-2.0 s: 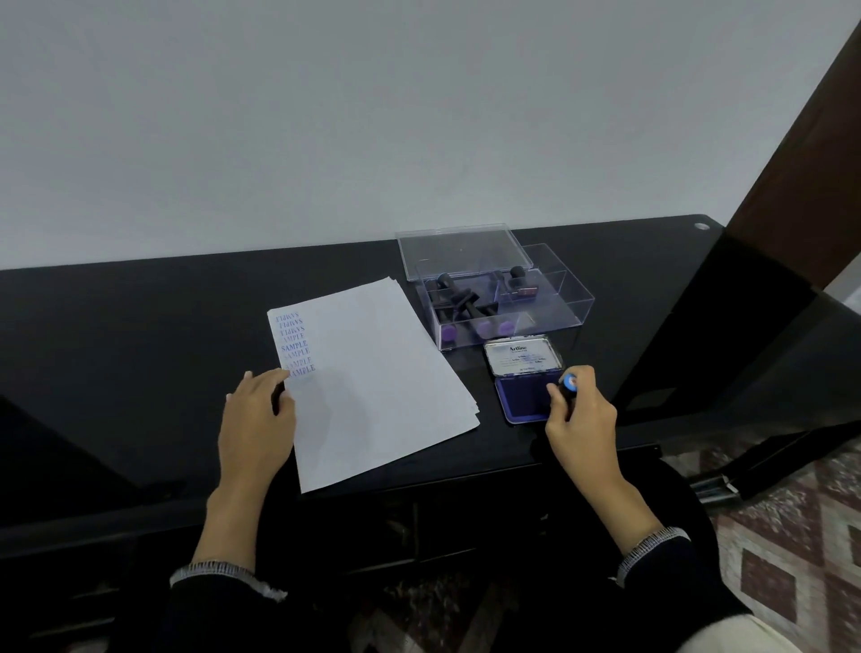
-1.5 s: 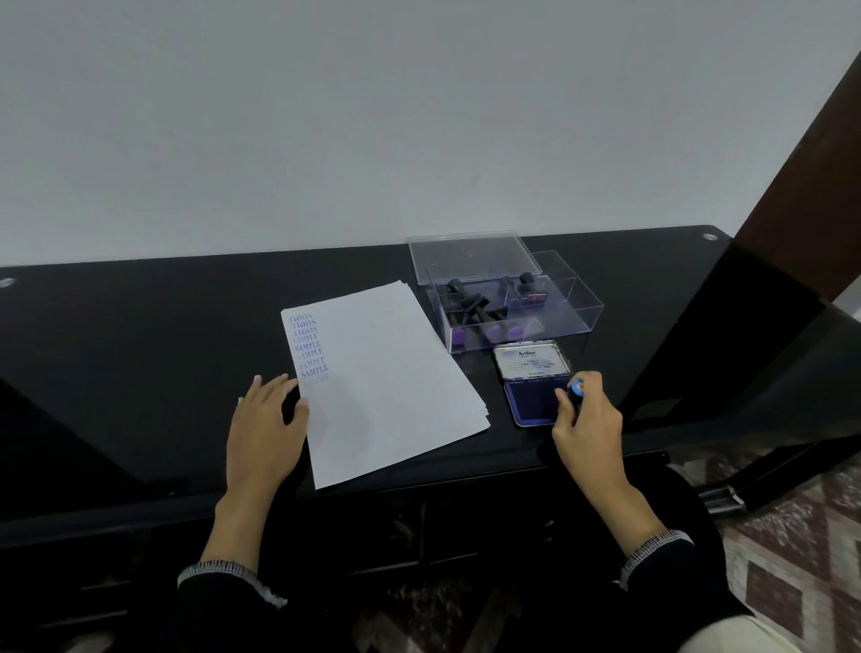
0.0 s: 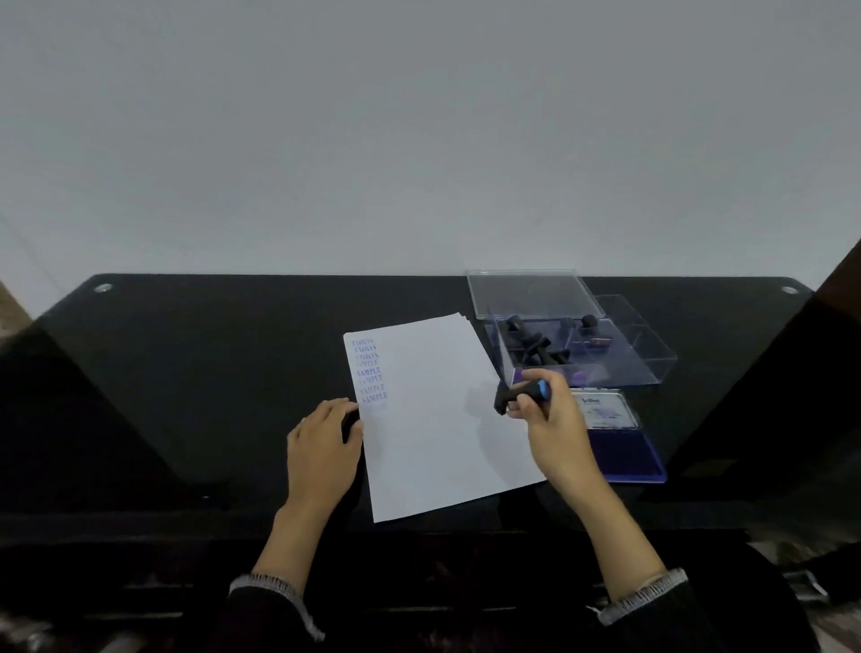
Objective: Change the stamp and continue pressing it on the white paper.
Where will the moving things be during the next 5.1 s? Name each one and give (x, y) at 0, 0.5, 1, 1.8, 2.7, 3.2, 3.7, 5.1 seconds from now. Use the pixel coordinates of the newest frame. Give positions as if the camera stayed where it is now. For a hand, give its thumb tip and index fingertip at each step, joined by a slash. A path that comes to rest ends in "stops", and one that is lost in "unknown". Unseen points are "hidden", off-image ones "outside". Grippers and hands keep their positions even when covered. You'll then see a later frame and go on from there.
black rubber stamp with blue cap: (522, 393) (403, 372) (381, 391) (378, 398) stops
left hand: (356, 419)/(357, 405) (361, 416)/(356, 399) (359, 417)/(354, 399) (357, 419)/(354, 400) (364, 416)/(361, 406) (354, 414)/(356, 398) (350, 411)/(353, 391) (370, 443)/(358, 393)
right hand: (522, 395)/(519, 375) (396, 369)/(402, 359) (370, 393)/(378, 377) (368, 405)/(374, 381) (366, 405)/(370, 387) (363, 398)/(370, 391) stops

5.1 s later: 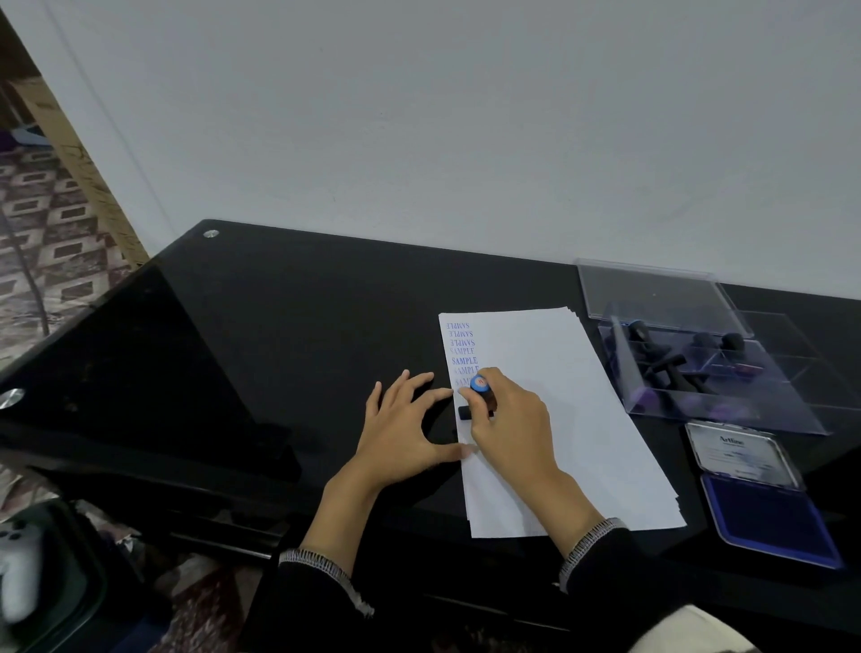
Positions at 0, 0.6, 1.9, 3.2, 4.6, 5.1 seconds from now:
black rubber stamp with blue cap: (478, 394) (513, 384) (635, 373) (721, 315) hidden hidden
left hand: (470, 446)/(455, 384) (470, 451)/(456, 387) (464, 437)/(473, 374) (643, 422)/(658, 379) stops
right hand: (466, 390)/(476, 389) (515, 368)/(514, 379) (621, 375)/(642, 365) (703, 318)/(704, 309) (704, 331)/(690, 319) (650, 329)/(668, 319)

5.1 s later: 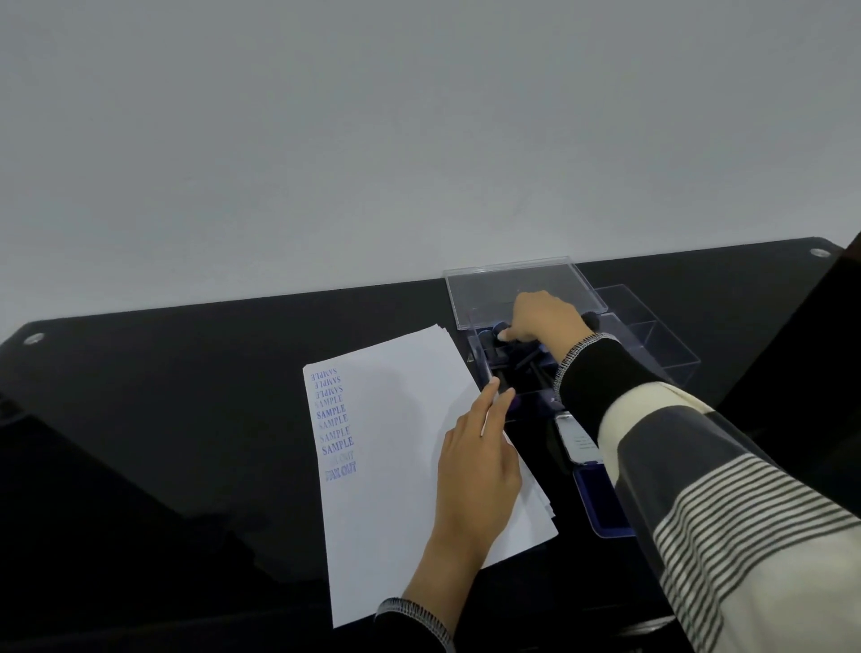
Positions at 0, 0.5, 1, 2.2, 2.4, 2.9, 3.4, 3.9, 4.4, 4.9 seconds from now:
black rubber stamp with blue cap and orange dot: (503, 335) (563, 313) (702, 442) (648, 449) (651, 448) (676, 449) (630, 457) (631, 456) (632, 451) (453, 451)
left hand: (506, 431)/(509, 381) (509, 434)/(500, 430) (606, 533)/(572, 450) (420, 442)/(445, 436) (323, 464)/(343, 437) (327, 478)/(325, 442) (327, 481)/(323, 448) (327, 481)/(322, 447) (317, 482)/(322, 463) (318, 485)/(325, 462)
right hand: (508, 331)/(525, 315) (549, 322)/(558, 328) (677, 444)/(695, 462) (637, 463)/(649, 463) (637, 462)/(646, 458) (647, 454)/(657, 458) (612, 464)/(631, 470) (611, 467)/(633, 471) (612, 467)/(631, 471) (438, 452)/(430, 462)

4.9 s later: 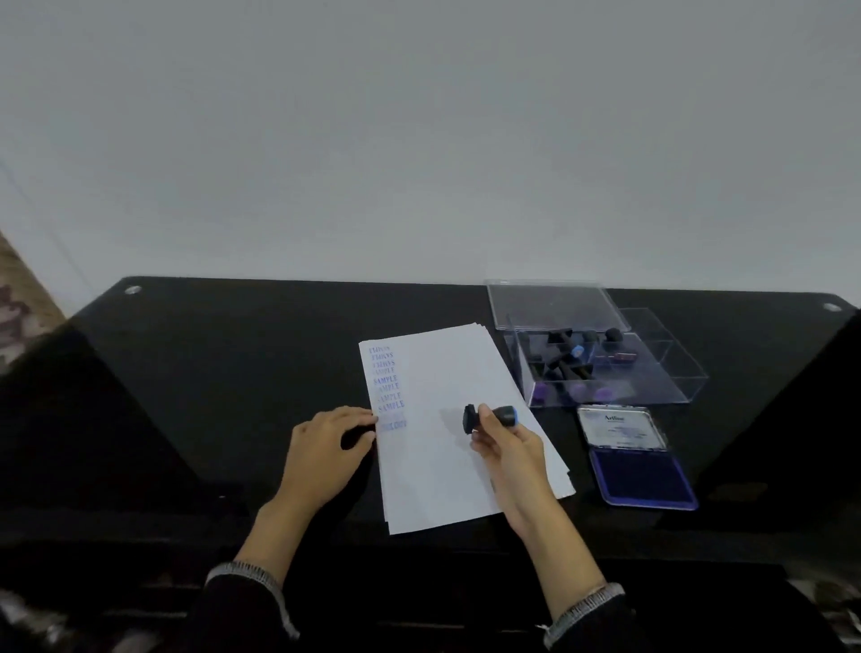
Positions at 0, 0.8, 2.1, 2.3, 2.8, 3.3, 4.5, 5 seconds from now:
black rubber stamp with blue cap and orange dot: (490, 417) (403, 407) (398, 419) (398, 418) (399, 419) (399, 419) (490, 413) (652, 444)
left hand: (373, 431)/(379, 414) (378, 439)/(374, 413) (371, 435)/(372, 412) (340, 416)/(350, 401) (325, 410)/(338, 402) (334, 414)/(346, 406) (381, 438)/(376, 408) (560, 457)/(566, 445)
right hand: (480, 412)/(472, 420) (390, 408)/(399, 402) (383, 423)/(397, 417) (383, 423)/(395, 418) (382, 424)/(395, 415) (381, 424)/(393, 413) (481, 404)/(478, 412) (637, 434)/(637, 440)

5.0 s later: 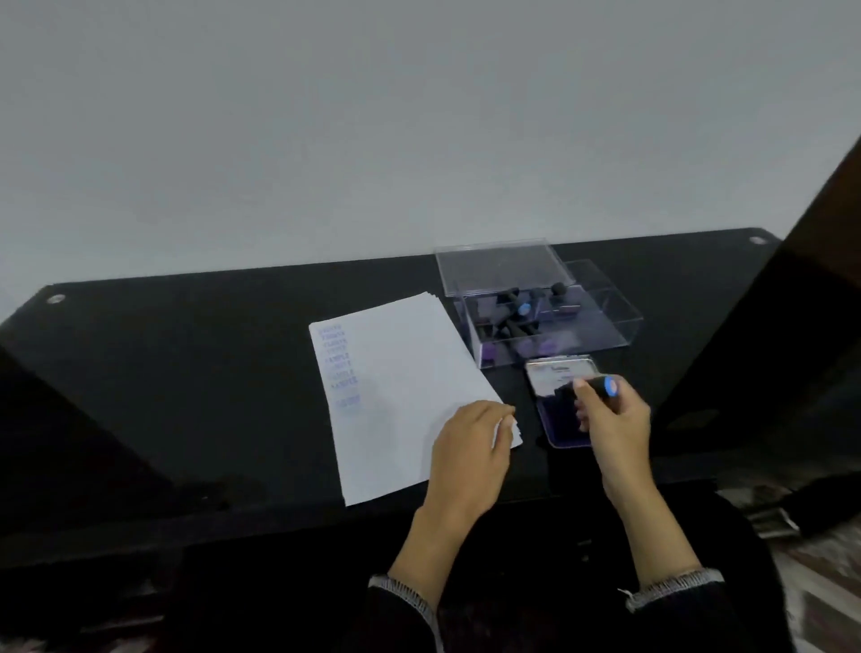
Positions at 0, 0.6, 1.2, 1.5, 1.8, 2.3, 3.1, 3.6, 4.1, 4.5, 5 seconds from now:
black rubber stamp with blue cap and orange dot: (592, 389) (571, 408) (562, 402) (551, 402) (555, 401) (561, 401) (565, 401) (555, 403) (552, 401) (553, 401) (541, 384)
left hand: (508, 413)/(515, 401) (555, 440)/(539, 397) (552, 438)/(537, 397) (474, 387)/(491, 368) (355, 390)/(368, 377) (336, 402)/(335, 383) (335, 397)/(332, 383) (339, 400)/(332, 387) (336, 401)/(332, 390) (337, 422)/(335, 392) (344, 426)/(335, 393)
right hand: (578, 381)/(578, 387) (567, 419)/(566, 412) (561, 416)/(561, 406) (562, 416)/(558, 406) (565, 415)/(561, 406) (567, 414)/(562, 406) (560, 411)/(564, 405) (560, 416)/(560, 406) (560, 419)/(559, 407) (562, 420)/(560, 409) (541, 396)/(543, 390)

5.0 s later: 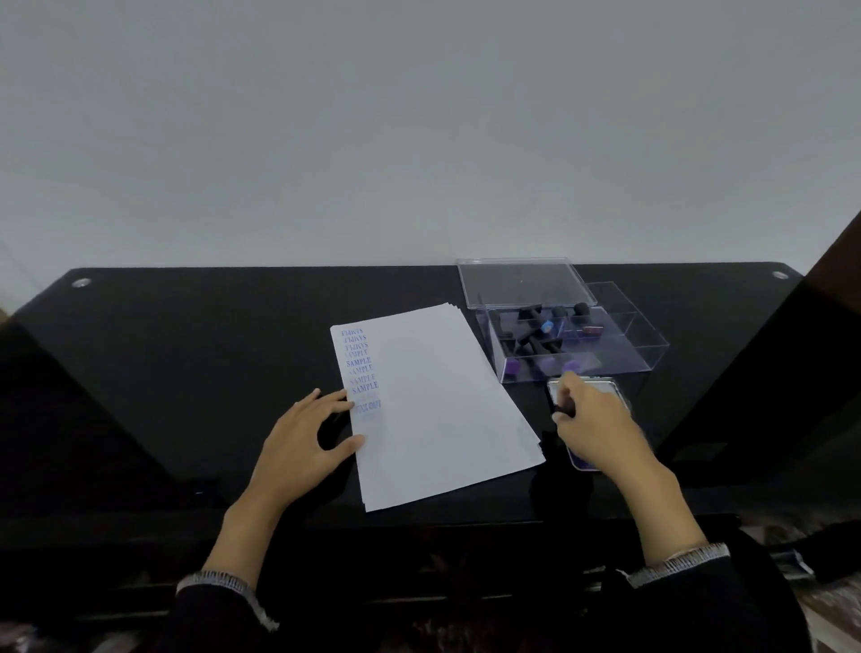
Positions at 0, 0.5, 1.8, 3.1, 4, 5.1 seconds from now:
black rubber stamp with blue cap and orange dot: (565, 403) (402, 387) (375, 414) stops
left hand: (363, 431)/(355, 397) (364, 434)/(354, 400) (361, 435)/(352, 395) (333, 420)/(347, 389) (332, 420)/(345, 389) (347, 431)/(348, 390)
right hand: (564, 414)/(567, 408) (395, 389)/(396, 389) (365, 418)/(368, 404) stops

